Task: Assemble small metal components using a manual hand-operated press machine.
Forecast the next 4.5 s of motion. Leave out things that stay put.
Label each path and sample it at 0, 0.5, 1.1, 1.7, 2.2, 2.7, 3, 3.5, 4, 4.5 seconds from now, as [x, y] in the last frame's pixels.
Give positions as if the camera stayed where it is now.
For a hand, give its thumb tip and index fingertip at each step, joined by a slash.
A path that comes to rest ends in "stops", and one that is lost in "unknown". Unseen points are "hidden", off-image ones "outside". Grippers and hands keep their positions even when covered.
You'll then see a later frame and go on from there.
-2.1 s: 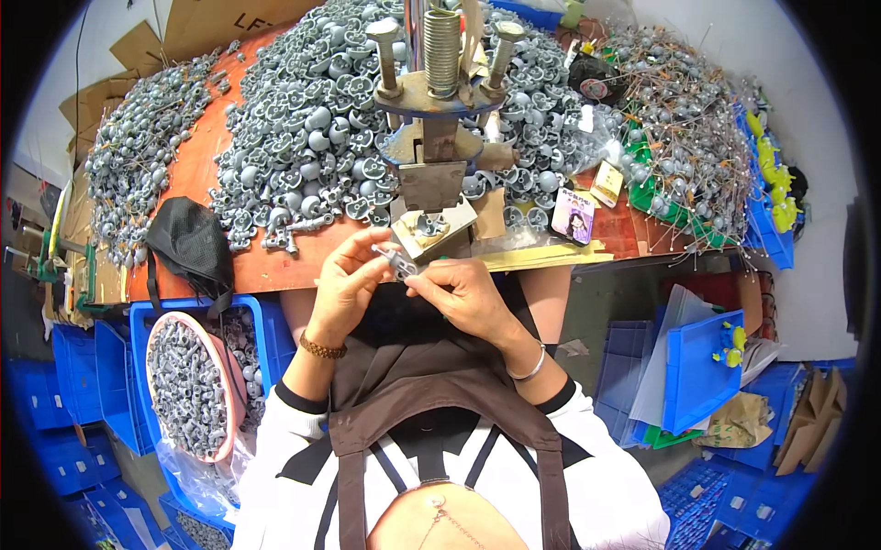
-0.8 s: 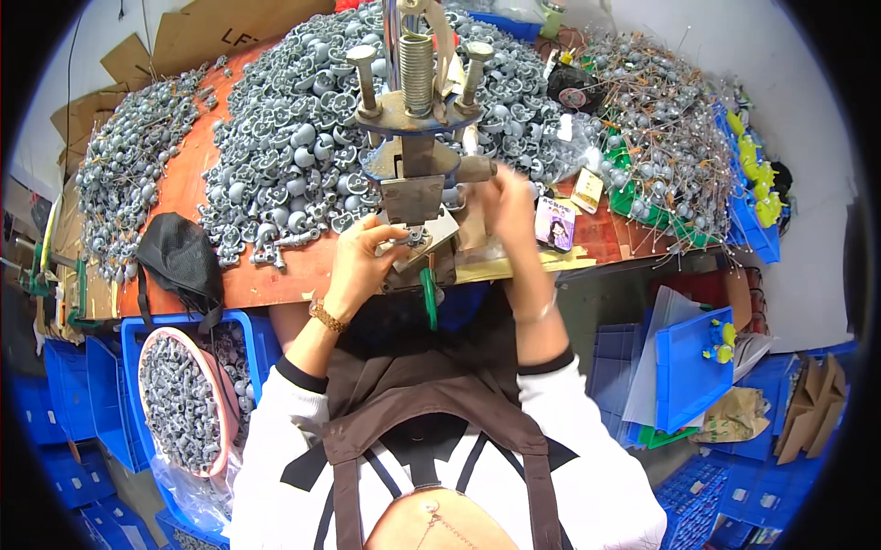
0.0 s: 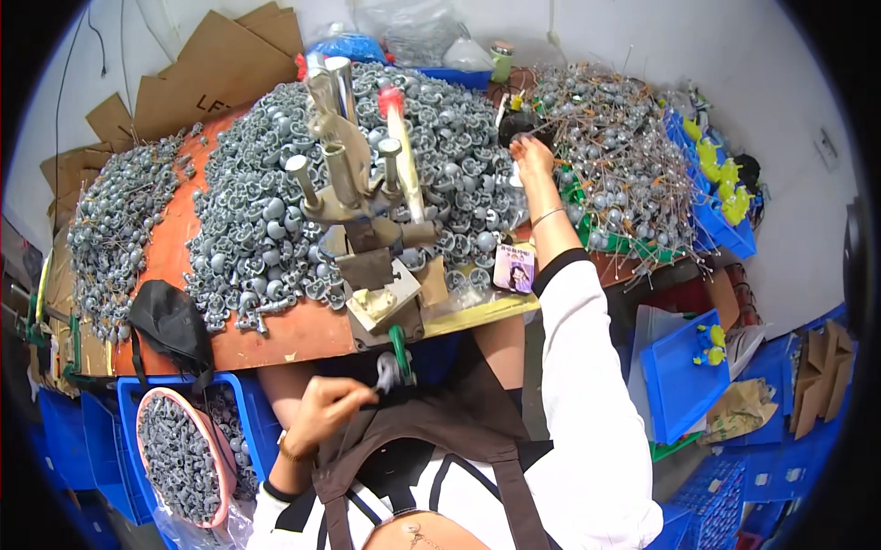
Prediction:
thin cord with gray ball: hidden [510, 167] [507, 280] [479, 305] [383, 344] [379, 336] [379, 340] [405, 355] [389, 326] [390, 319]
gray plastic half shell: hidden hidden [276, 285] [329, 293] [377, 300] [377, 300] [377, 300] [377, 300] hidden hidden
gray plastic half shell: hidden hidden hidden hidden [305, 309] [352, 319] [362, 325] [386, 332] [379, 309] [377, 302]
left hand: [366, 389]/[369, 398] [280, 324]/[273, 316] [278, 291]/[280, 289] [378, 314]/[381, 294] [317, 315]/[309, 298] [340, 323]/[349, 310] [345, 327]/[354, 318] [360, 338]/[360, 315] [376, 329]/[371, 309] [374, 309]/[368, 293]
right hand: [520, 134]/[520, 132] [531, 142]/[516, 139] [521, 257]/[509, 242] [502, 281]/[476, 280] [413, 347]/[403, 342] [394, 343]/[405, 348] [393, 348]/[403, 353] [395, 316]/[387, 321] [381, 317]/[382, 307] [383, 312]/[393, 312]

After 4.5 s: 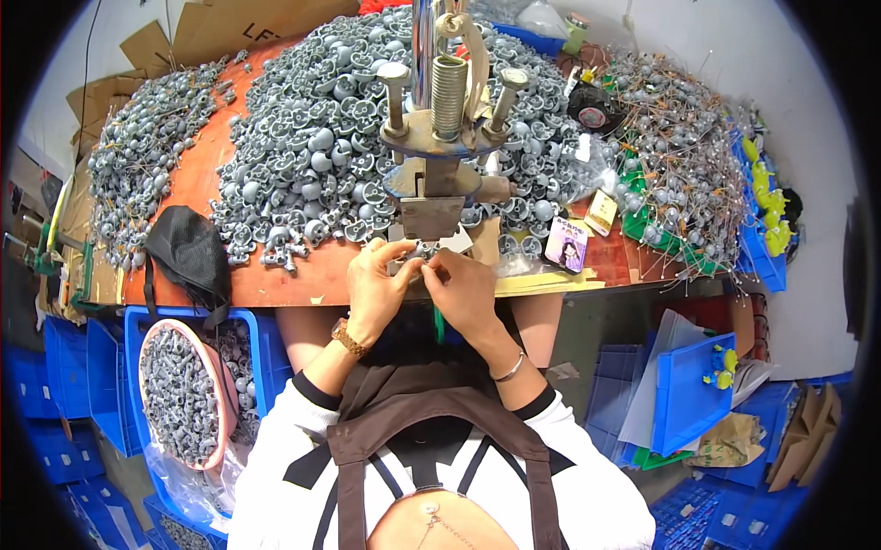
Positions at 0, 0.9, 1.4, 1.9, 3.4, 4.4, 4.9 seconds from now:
press lever with red ball knob: hidden [517, 295] [483, 99] stops
thin cord with gray ball: [434, 275] [429, 281] [411, 357] hidden hidden hidden hidden
gray plastic half shell: hidden [415, 252] [373, 338] hidden hidden hidden hidden
gray plastic half shell: [423, 254] [414, 247] [372, 334] hidden hidden hidden hidden
thin cord with gray ball: hidden hidden hidden [606, 179] [505, 313] [418, 278] [428, 283]
gray plastic half shell: hidden hidden hidden [315, 164] [426, 253] stops
gray plastic half shell: hidden hidden hidden hidden [319, 142] [387, 253] [409, 280]
left hand: [418, 261]/[415, 243] [401, 271]/[395, 271] [362, 346]/[359, 347] [327, 171]/[315, 156] [328, 160]/[325, 143] [374, 261]/[380, 245] [397, 280]/[410, 269]
right hand: [428, 266]/[438, 268] [509, 251]/[526, 224] [661, 139]/[665, 148] [624, 182]/[613, 177] [523, 303]/[514, 300] [437, 290]/[446, 297] [429, 287]/[433, 293]

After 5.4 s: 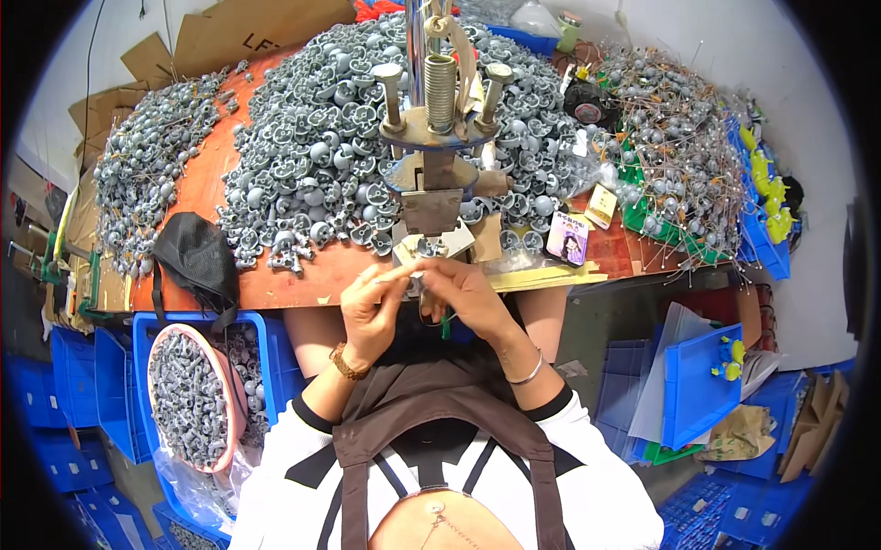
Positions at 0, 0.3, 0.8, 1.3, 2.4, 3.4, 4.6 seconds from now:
thin cord with gray ball: [428, 302] [449, 280] [435, 287] [439, 280] [442, 333] hidden hidden
gray plastic half shell: [429, 247] [429, 247] [429, 247] [429, 247] [429, 372] hidden hidden
gray plastic half shell: [416, 280] [429, 264] [423, 268] [430, 248] [419, 364] hidden hidden
thin cord with gray ball: hidden hidden hidden hidden hidden [669, 165] [416, 274]
gray plastic half shell: hidden hidden hidden hidden hidden [389, 212] [431, 249]
left hand: [399, 276]/[406, 263] [338, 261]/[350, 246] [420, 280]/[416, 261] [421, 257]/[420, 241] [398, 354]/[401, 361] [388, 235]/[388, 221] [378, 264]/[373, 247]
right hand: [433, 276]/[423, 269] [441, 270]/[440, 261] [429, 273]/[428, 260] [468, 229]/[471, 213] [588, 127]/[591, 122] [658, 180]/[646, 168] [437, 287]/[443, 288]

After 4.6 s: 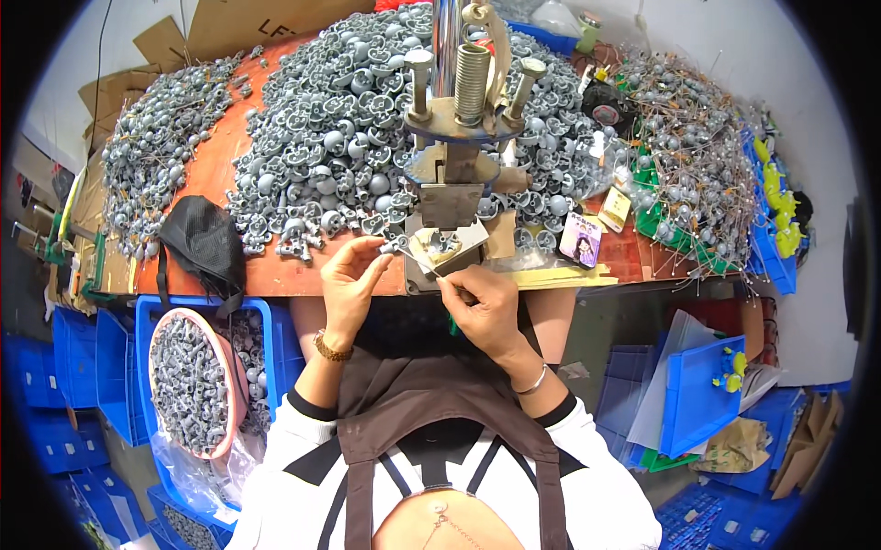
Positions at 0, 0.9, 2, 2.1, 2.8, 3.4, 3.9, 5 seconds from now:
thin cord with gray ball: [428, 268] [465, 273] [458, 283] [460, 282] [460, 281] hidden hidden hidden
gray plastic half shell: [394, 245] [450, 255] [442, 239] [444, 238] [445, 245] hidden hidden hidden
thin cord with gray ball: hidden hidden hidden hidden hidden [654, 107] [625, 191] [499, 318]
gray plastic half shell: hidden hidden hidden hidden hidden hidden [398, 185] [445, 242]
left hand: [389, 257]/[384, 239] [376, 245]/[353, 220] [433, 254]/[432, 237] [435, 254]/[435, 237] [418, 303]/[412, 313] [423, 219]/[425, 206] [407, 226]/[412, 212] [411, 210]/[414, 202]
right hand: [449, 282]/[454, 283] [465, 251]/[466, 251] [520, 158]/[516, 146] [522, 138]/[514, 126] [599, 158]/[603, 152] [662, 101]/[655, 101] [650, 201]/[640, 178] [512, 306]/[505, 306]

